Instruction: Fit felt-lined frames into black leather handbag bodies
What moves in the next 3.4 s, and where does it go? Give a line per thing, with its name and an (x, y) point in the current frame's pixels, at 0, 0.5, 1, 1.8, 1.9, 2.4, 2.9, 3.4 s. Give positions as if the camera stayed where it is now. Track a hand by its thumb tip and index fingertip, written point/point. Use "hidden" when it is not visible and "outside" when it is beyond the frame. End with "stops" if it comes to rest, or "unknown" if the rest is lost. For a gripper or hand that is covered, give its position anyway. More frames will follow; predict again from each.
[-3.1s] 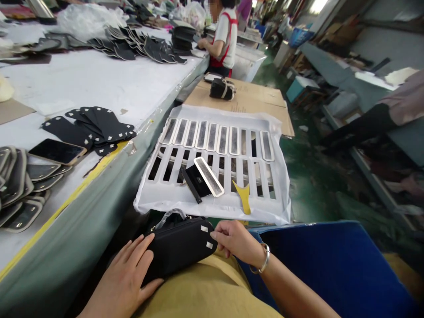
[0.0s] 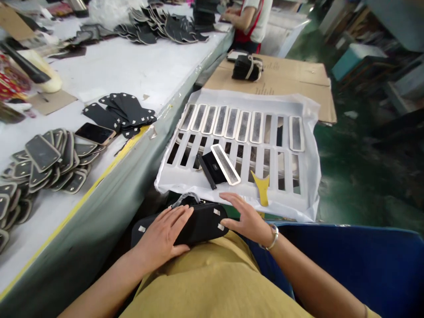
black leather handbag with base panel: (182, 226) (181, 230) (184, 229) (175, 224) (169, 225) (166, 228) (164, 231) (160, 228)
left hand: (188, 240)/(196, 209) (184, 243)/(190, 209) (183, 246)/(184, 202) (157, 245)/(155, 201) (159, 245)/(156, 201) (135, 255)/(128, 209) (135, 258)/(123, 212) (123, 254)/(129, 219)
right hand: (219, 221)/(217, 198) (211, 239)/(200, 211) (208, 246)/(198, 209) (197, 238)/(187, 206) (189, 241)/(179, 209) (180, 241)/(171, 213) (163, 249)/(156, 217) (155, 246)/(146, 218)

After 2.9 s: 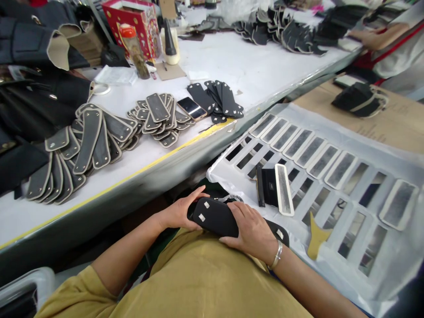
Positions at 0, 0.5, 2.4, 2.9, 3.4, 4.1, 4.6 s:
black leather handbag with base panel: (233, 223) (232, 219) hidden hidden (233, 229) (241, 230) (234, 227)
right hand: (224, 237)/(226, 206) (217, 230)/(218, 201) unknown

